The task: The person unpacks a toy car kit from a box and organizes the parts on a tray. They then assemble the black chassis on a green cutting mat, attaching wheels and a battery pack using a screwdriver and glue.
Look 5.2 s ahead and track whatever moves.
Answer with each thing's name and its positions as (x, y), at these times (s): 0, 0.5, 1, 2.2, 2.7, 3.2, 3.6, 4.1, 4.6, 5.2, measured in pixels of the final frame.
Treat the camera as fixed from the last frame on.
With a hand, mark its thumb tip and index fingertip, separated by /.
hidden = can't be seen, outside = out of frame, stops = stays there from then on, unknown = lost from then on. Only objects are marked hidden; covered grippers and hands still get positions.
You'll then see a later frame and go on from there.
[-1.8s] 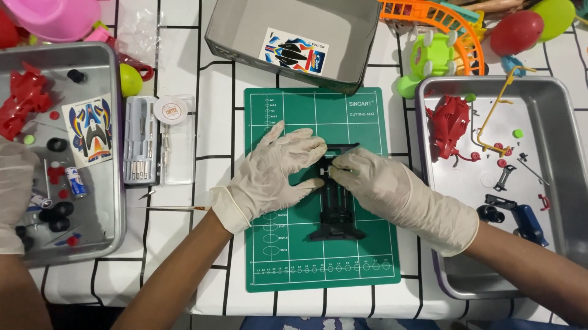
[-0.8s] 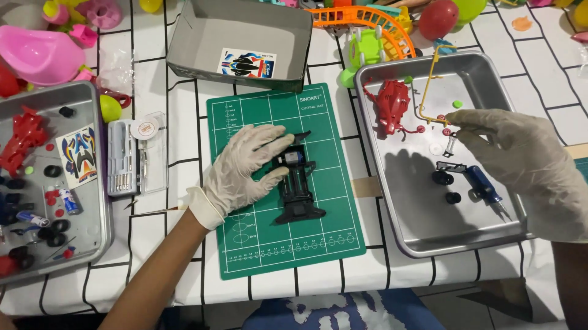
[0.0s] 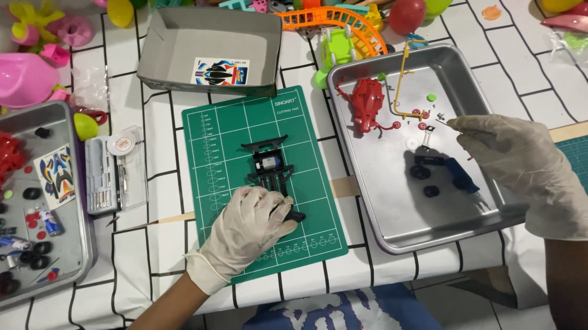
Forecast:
blue and white AA battery: (51, 224) (51, 224) (51, 224) hidden (16, 222) (213, 219) (286, 253) (285, 236) (294, 175) (276, 176)
left hand: (300, 223)/(289, 200) (300, 222)/(291, 198) (255, 164)/(250, 134) (46, 215)/(31, 226) (26, 226)/(9, 231) (206, 223)/(186, 203) (282, 265)/(276, 251) (290, 256)/(268, 256) (275, 215)/(270, 213) (287, 215)/(269, 198)
right hand: (460, 142)/(455, 125) (465, 149)/(461, 135) (460, 142)/(453, 130) (446, 235)/(438, 228) unknown

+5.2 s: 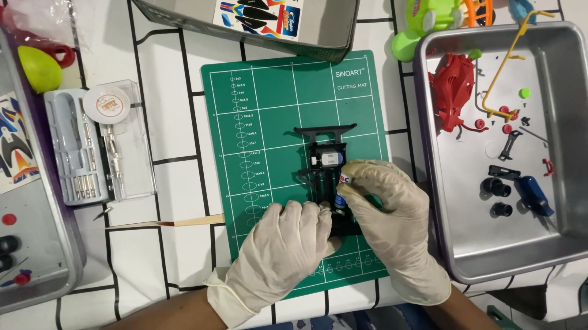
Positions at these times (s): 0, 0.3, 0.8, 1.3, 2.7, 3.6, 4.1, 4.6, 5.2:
blue and white AA battery: (343, 192) (342, 193) (367, 189) (380, 207) (369, 244) (365, 247) (365, 246) (370, 248) (373, 243)
left hand: (341, 232)/(320, 210) (343, 236)/(319, 210) (333, 211)/(319, 220) (344, 206)/(333, 208) (352, 209)/(344, 205) (343, 196)/(348, 200) (346, 202)/(359, 201) (363, 230)/(357, 205) (366, 214)/(368, 207)
right hand: (339, 188)/(347, 174) (338, 187)/(342, 173) (371, 191)/(389, 174) (389, 208)/(409, 192) (376, 243)/(388, 233) (379, 246)/(388, 236) (379, 247)/(389, 236) (383, 247)/(394, 238) (388, 245)/(403, 235)

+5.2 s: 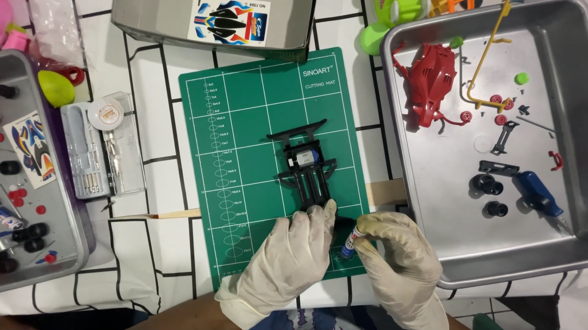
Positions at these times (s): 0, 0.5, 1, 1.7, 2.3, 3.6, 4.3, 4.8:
blue and white AA battery: (352, 241) (336, 187) (318, 188) (319, 191) hidden (318, 185) stops
blue and white AA battery: (9, 219) (9, 219) (9, 219) hidden hidden hidden hidden (169, 249)
left hand: (329, 210)/(328, 203) (326, 222)/(310, 221) (319, 228)/(306, 217) (322, 229)/(309, 218) (319, 236)/(307, 215) (3, 225)/outside outside (154, 268)/(115, 293)
right hand: (354, 242)/(365, 232) (338, 185)/(335, 167) (312, 183)/(305, 168) (315, 182)/(310, 172) (314, 193)/(305, 178) (356, 254)/(374, 263) (363, 277)/(351, 266) (420, 308)/(404, 291)

